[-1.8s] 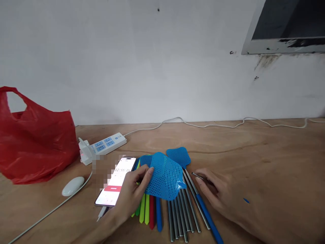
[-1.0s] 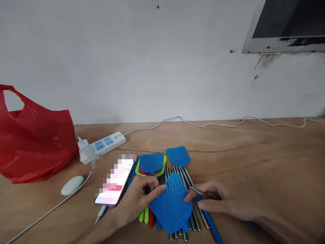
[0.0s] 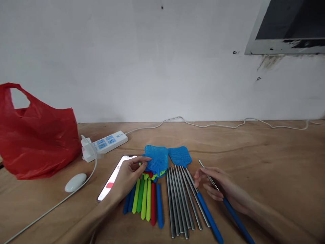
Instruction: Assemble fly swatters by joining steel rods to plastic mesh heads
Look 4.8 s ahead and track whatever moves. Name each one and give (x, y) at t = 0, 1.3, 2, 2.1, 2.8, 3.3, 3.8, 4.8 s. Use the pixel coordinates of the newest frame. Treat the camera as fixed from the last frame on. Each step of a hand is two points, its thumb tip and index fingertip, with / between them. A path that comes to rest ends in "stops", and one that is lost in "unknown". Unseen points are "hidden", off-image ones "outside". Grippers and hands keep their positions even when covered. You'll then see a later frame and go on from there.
steel rod: (210, 178) (210, 178) (200, 168) (198, 170) (197, 173) (205, 173) (205, 176) (217, 185)
blue plastic handle grip: (238, 221) (224, 220) (173, 179) (168, 179) (168, 188) (162, 190) (162, 192) (162, 206)
left hand: (148, 162)/(151, 161) (156, 172)/(158, 171) (159, 178)/(161, 174) (163, 186)/(165, 181) (162, 185)/(158, 204) (165, 193)/(165, 176) (165, 196)/(169, 186) (168, 201)/(168, 205)
right hand: (200, 168)/(196, 180) (203, 162)/(209, 178) (204, 162)/(199, 166) (202, 166)/(196, 168) (206, 167)/(203, 167) (209, 156)/(205, 160) (207, 158)/(203, 162) (201, 162)/(203, 161)

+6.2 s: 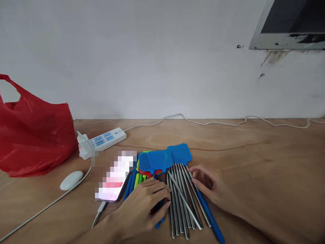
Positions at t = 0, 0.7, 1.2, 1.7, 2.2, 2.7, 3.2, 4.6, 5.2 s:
blue plastic mesh swatter head: (180, 153) (184, 153) (196, 143) (188, 144) (190, 142) (198, 141) (212, 142) (212, 147) (210, 152)
steel rod: (192, 178) (197, 178) (207, 169) (204, 165) (203, 165) (212, 173) (204, 174) (185, 172) (187, 179)
blue plastic handle grip: (211, 216) (217, 223) (224, 209) (230, 204) (224, 205) (230, 216) (196, 214) (163, 197) (164, 199)
left hand: (170, 202)/(172, 205) (169, 206)/(174, 203) (170, 207)/(176, 200) (171, 209)/(180, 198) (173, 212)/(181, 192) (171, 206)/(178, 198) (171, 205)/(177, 202) (170, 200)/(161, 207) (169, 202)/(163, 205)
right hand: (193, 180)/(188, 174) (200, 185)/(194, 174) (207, 174)/(203, 165) (205, 167)/(199, 158) (203, 166)/(197, 160) (206, 160)/(204, 171) (205, 161)/(199, 169) (197, 177)/(195, 181) (202, 174)/(195, 168)

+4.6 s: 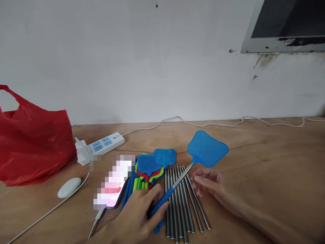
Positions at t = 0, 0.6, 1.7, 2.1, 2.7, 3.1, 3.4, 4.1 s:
blue plastic mesh swatter head: (207, 149) (205, 155) (221, 161) (223, 164) (207, 176) (219, 175) (240, 155) (182, 139)
steel rod: (182, 176) (184, 182) (177, 190) (177, 190) (176, 196) (181, 194) (197, 172) (217, 191)
blue plastic handle grip: (161, 201) (162, 204) (142, 207) (139, 203) (156, 202) (165, 202) (137, 188) (148, 207)
left hand: (167, 204)/(159, 212) (167, 206)/(162, 210) (151, 208)/(147, 215) (142, 204)/(141, 209) (160, 202)/(155, 208) (167, 205)/(162, 212) (142, 190)/(140, 204) (153, 186)/(142, 203)
right hand: (194, 180)/(193, 184) (199, 177)/(192, 171) (207, 177)/(205, 183) (211, 176)/(209, 182) (188, 192)/(186, 197) (187, 192)/(185, 196) (213, 168)/(205, 170) (201, 165)/(196, 164)

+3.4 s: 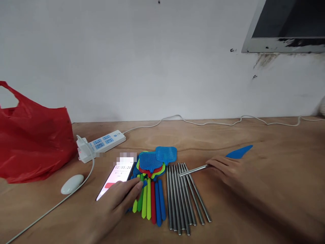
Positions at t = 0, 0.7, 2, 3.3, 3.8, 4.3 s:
blue plastic mesh swatter head: (239, 152) (184, 137) (169, 173) (160, 191) (168, 167) (154, 157)
steel rod: (198, 169) (217, 186) (223, 206) (217, 195) (216, 193) (217, 183)
blue plastic handle grip: (142, 184) (152, 203) stops
left hand: (145, 186)/(143, 200) (155, 182)/(145, 199) (149, 175)/(161, 163) (156, 171)/(155, 172) (156, 171)/(153, 161) (150, 163)/(151, 162)
right hand: (213, 165)/(205, 167) (202, 161)/(197, 161) (195, 187)/(205, 202) (195, 173)/(187, 176) (196, 178)/(183, 174) (200, 159)/(191, 160)

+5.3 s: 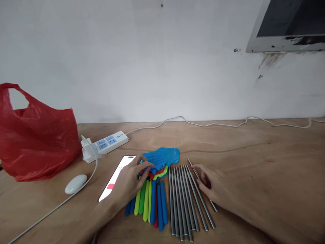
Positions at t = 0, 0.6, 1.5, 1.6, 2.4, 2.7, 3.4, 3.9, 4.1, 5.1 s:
steel rod: (171, 201) (171, 201) (168, 202) (167, 202) (167, 196) (169, 195) (187, 196) (197, 191) (199, 190) (202, 189)
left hand: (148, 167)/(153, 167) (157, 188)/(165, 190) (171, 210)/(173, 208) (170, 210)/(172, 208) (167, 213)/(168, 211) (164, 209)/(166, 210) (172, 209)/(169, 211) (167, 203)/(161, 218) (165, 202)/(163, 215) (165, 203)/(167, 205)
right hand: (200, 180)/(192, 171) (199, 179)/(192, 176) (197, 179)/(192, 179) (197, 179)/(192, 179) (196, 176)/(191, 178) (197, 175)/(192, 175) (194, 178)/(190, 186) (202, 161)/(200, 172) (203, 159)/(201, 171) (206, 158)/(204, 170)

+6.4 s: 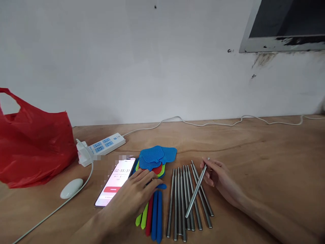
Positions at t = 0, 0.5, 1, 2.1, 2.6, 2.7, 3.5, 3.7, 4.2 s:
blue plastic handle grip: (158, 186) (162, 177) (161, 179) (161, 181) (162, 182) (161, 181) (165, 190) (183, 201) (233, 208)
steel rod: (198, 188) (192, 185) (194, 166) (193, 166) (194, 170) (192, 168) (192, 175) (199, 169) (204, 169)
left hand: (154, 187)/(163, 187) (156, 179)/(152, 182) (157, 184)/(148, 190) (158, 184)/(156, 189) (157, 184)/(156, 189) (157, 183)/(156, 189) (166, 192)/(163, 195) (160, 186)/(161, 187) (161, 180)/(161, 161)
right hand: (202, 158)/(202, 170) (203, 159)/(201, 167) (210, 156)/(208, 159) (209, 156)/(207, 160) (208, 156)/(206, 161) (207, 157)/(203, 162) (194, 174)/(188, 175) (200, 164)/(194, 172) (200, 160)/(199, 174)

